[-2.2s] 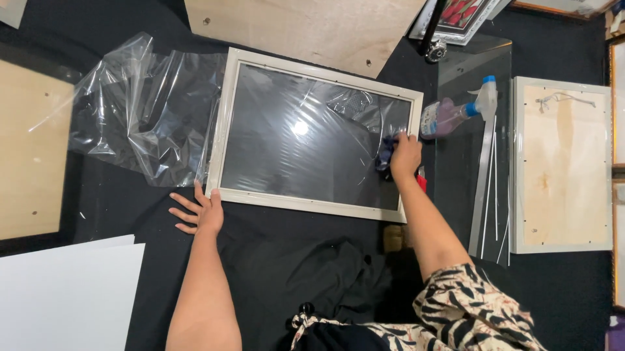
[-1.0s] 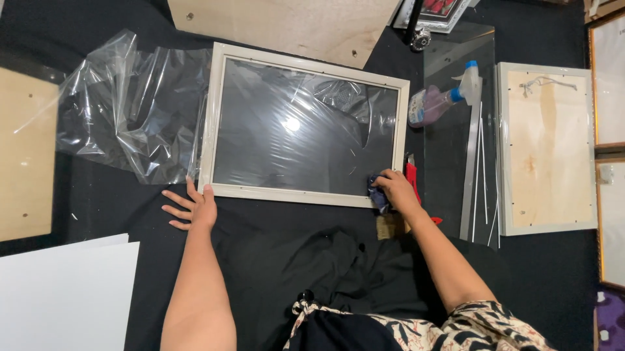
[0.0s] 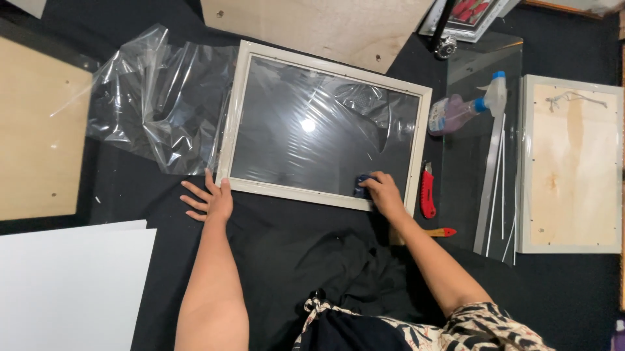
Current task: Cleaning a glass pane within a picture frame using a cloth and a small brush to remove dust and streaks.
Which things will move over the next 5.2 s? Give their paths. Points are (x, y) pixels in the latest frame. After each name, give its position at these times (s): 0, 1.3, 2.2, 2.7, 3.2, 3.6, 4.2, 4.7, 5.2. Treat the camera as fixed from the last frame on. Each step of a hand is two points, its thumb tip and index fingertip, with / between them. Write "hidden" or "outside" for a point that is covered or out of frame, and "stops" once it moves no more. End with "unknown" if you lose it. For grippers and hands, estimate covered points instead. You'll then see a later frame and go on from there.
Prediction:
dark blue cloth: (362, 185) (272, 170) (292, 167) (350, 172) (316, 172) (326, 165) (369, 188) (374, 188) (374, 190)
left hand: (223, 178)/(204, 171) (223, 177)/(205, 170) (222, 177)/(204, 168) (225, 191)/(210, 179) (334, 175)/(322, 165) (336, 168)/(339, 153) (401, 185)/(404, 185) (408, 185)/(407, 186) (406, 185)/(410, 187)
right hand: (368, 185)/(361, 187) (276, 170)/(270, 173) (294, 168)/(290, 170) (347, 176)/(348, 166) (400, 185)/(407, 173) (409, 193)/(410, 179) (414, 192)/(411, 182) (415, 192)/(413, 180) (421, 192)/(420, 177)

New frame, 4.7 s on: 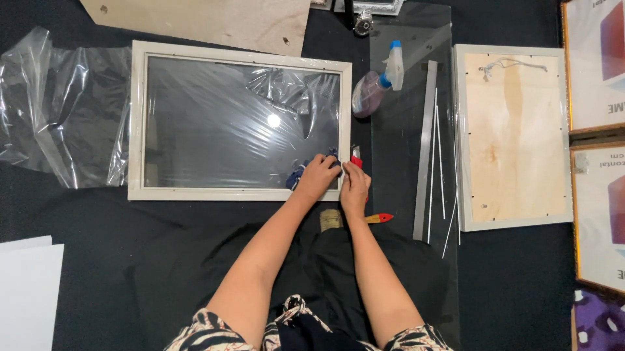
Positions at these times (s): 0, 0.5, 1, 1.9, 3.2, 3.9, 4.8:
dark blue cloth: (301, 175) (300, 178) (303, 174) (320, 143) (330, 117) (335, 113) (334, 107)
left hand: (337, 170)/(336, 170) (334, 169)/(338, 170) (339, 173)/(337, 179) (339, 143)/(338, 147) (342, 114)/(343, 117) stops

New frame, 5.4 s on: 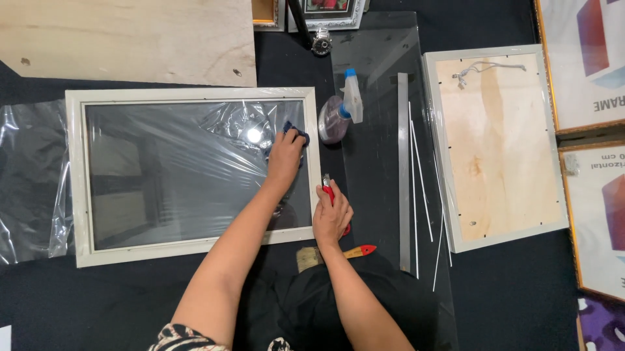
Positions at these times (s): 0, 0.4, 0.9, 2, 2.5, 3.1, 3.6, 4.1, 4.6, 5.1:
dark blue cloth: (294, 137) (291, 98) (275, 119) (251, 116) (268, 109) (265, 107) (183, 122) (250, 110) (126, 128) (89, 105)
left hand: (298, 145)/(303, 143) (301, 103)/(299, 106) (295, 109)/(297, 102) (252, 105)/(255, 101) (271, 105)/(276, 99) (270, 102)/(272, 100) (186, 109)/(187, 103) (252, 110)/(259, 102) (118, 112)/(123, 103) (89, 106)/(86, 101)

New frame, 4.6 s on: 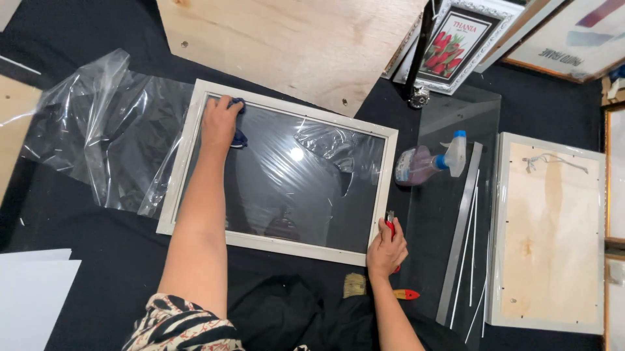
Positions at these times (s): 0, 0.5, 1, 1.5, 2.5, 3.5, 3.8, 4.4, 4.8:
dark blue cloth: (235, 125) (213, 99) (213, 98) (215, 150) (197, 222) (211, 208) (207, 207) (193, 244) (172, 249)
left hand: (234, 111)/(242, 105) (212, 100)/(212, 95) (213, 103)/(209, 97) (203, 139)/(199, 134) (188, 208)/(182, 196) (203, 198)/(193, 188) (194, 186)/(190, 176) (182, 221)/(183, 213) (179, 229)/(184, 225)

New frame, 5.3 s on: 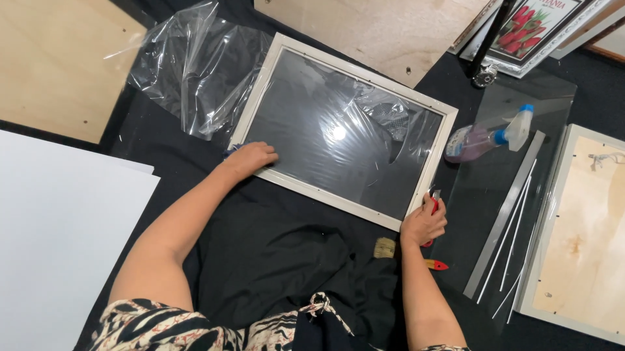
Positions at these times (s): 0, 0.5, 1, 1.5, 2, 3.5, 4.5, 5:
dark blue cloth: (235, 152) (239, 158) (266, 169) (266, 172) (248, 167) (332, 179) (377, 189) (409, 146)
left hand: (270, 156)/(269, 161) (269, 160)/(271, 159) (299, 170)/(299, 172) (298, 170)/(299, 172) (277, 164)/(278, 166) (356, 185)/(358, 188) (403, 208)/(407, 201) (429, 150)/(438, 151)

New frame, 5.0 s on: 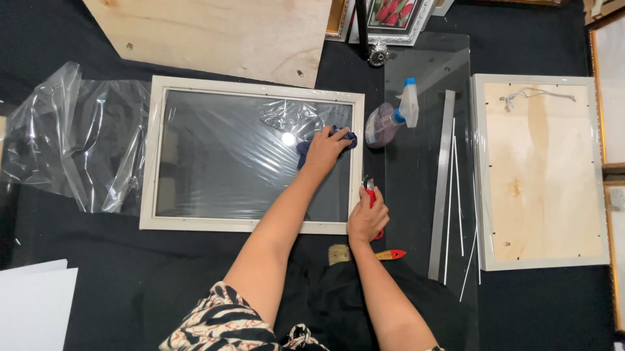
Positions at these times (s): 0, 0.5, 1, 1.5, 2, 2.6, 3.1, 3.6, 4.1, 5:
dark blue cloth: (320, 146) (321, 167) (318, 157) (310, 120) (290, 206) (279, 150) (272, 127) (250, 202) (244, 114) (227, 147)
left hand: (341, 145)/(349, 142) (328, 173)/(340, 166) (333, 166)/(345, 157) (317, 119)/(328, 112) (297, 213)/(312, 212) (291, 152)/(305, 148) (277, 122)/(288, 115) (258, 207)/(266, 209) (258, 112)/(260, 109) (243, 155)/(241, 148)

